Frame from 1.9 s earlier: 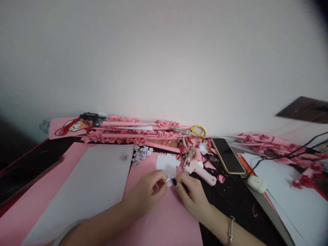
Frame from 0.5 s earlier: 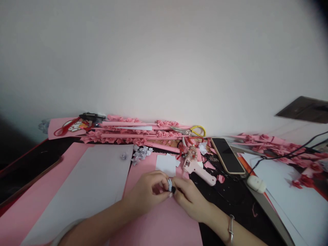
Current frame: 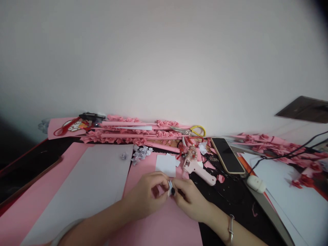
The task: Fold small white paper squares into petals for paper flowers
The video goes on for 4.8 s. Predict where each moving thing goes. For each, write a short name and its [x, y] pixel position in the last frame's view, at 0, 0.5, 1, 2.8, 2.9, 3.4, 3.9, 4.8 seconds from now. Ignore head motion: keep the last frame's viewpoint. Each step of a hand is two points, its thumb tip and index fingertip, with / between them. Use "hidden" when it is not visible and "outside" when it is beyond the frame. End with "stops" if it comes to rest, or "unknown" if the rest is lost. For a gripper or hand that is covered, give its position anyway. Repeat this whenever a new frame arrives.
right hand: [176, 194]/[177, 198] [176, 198]/[179, 199] [176, 197]/[178, 199] [168, 188]/[172, 198] [167, 189]/[172, 198] [169, 191]/[174, 200] [171, 186]/[174, 200] [174, 183]/[170, 180]

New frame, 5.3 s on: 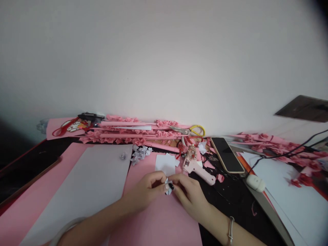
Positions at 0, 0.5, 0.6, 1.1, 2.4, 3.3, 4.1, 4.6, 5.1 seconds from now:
left hand: [171, 185]/[162, 191] [172, 189]/[163, 193] [172, 190]/[164, 194] [172, 185]/[166, 195] [174, 202]/[165, 197] [162, 184]/[163, 195] [169, 185]/[167, 180] [168, 187]/[170, 182] [166, 187]/[170, 183]
right hand: [173, 185]/[167, 183] [170, 188]/[171, 197] [170, 187]/[172, 198] [171, 184]/[173, 198] [172, 191]/[174, 206] [174, 183]/[174, 192] [172, 183]/[178, 192] stops

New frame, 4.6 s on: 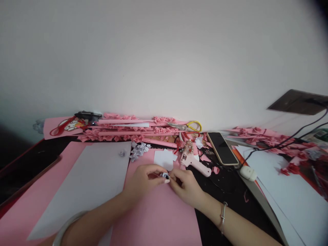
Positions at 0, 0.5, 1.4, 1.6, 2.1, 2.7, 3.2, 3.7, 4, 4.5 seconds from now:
left hand: [166, 180]/[168, 175] [165, 180]/[168, 176] [166, 171]/[168, 168] [167, 172]/[168, 175] [167, 171]/[169, 168] [169, 172]/[170, 169] [168, 173]/[171, 169] [166, 171]/[172, 168] [166, 170]/[173, 169] [168, 176]/[171, 169]
right hand: [171, 178]/[175, 186] [170, 176]/[175, 184] [173, 177]/[167, 173] [173, 178]/[167, 177] [173, 175]/[170, 173] [173, 179]/[168, 173] [173, 178]/[169, 175] [172, 178]/[167, 176] stops

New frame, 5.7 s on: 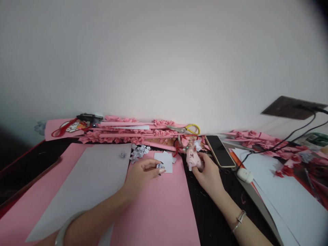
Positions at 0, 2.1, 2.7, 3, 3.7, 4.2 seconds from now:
pink hot glue gun: [193, 159] [187, 171] [188, 171] [188, 171] [186, 159] [185, 161]
left hand: [164, 169]/[162, 165] [162, 173]/[164, 168] [162, 172]/[164, 168] [162, 171]/[163, 167] [164, 170]/[163, 166] [166, 173]/[165, 171]
right hand: [195, 164]/[196, 154] [182, 177]/[183, 180] [182, 177]/[183, 181] [182, 177]/[184, 181] [191, 168]/[190, 154] [193, 167]/[190, 156]

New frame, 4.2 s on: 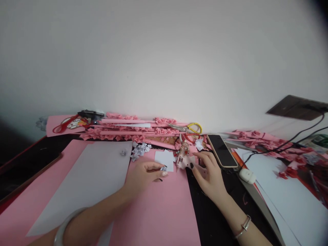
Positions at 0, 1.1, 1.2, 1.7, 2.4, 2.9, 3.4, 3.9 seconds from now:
right hand: [195, 166]/[192, 155] [190, 171]/[185, 166] [190, 171]/[185, 166] [191, 170]/[186, 166] [190, 171]/[185, 175] [181, 179]/[182, 189] [180, 182]/[179, 189] [175, 174]/[172, 170]

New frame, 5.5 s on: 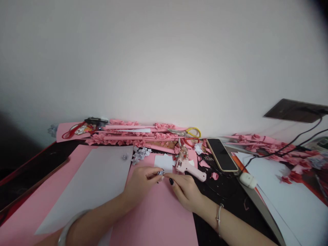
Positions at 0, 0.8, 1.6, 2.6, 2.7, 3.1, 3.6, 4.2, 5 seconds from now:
right hand: [173, 183]/[163, 177] [173, 183]/[163, 175] [173, 183]/[163, 175] [172, 183]/[163, 173] [172, 183]/[163, 172] [173, 182]/[166, 164] [175, 181]/[168, 169] [174, 184]/[165, 177] [174, 185]/[165, 177]

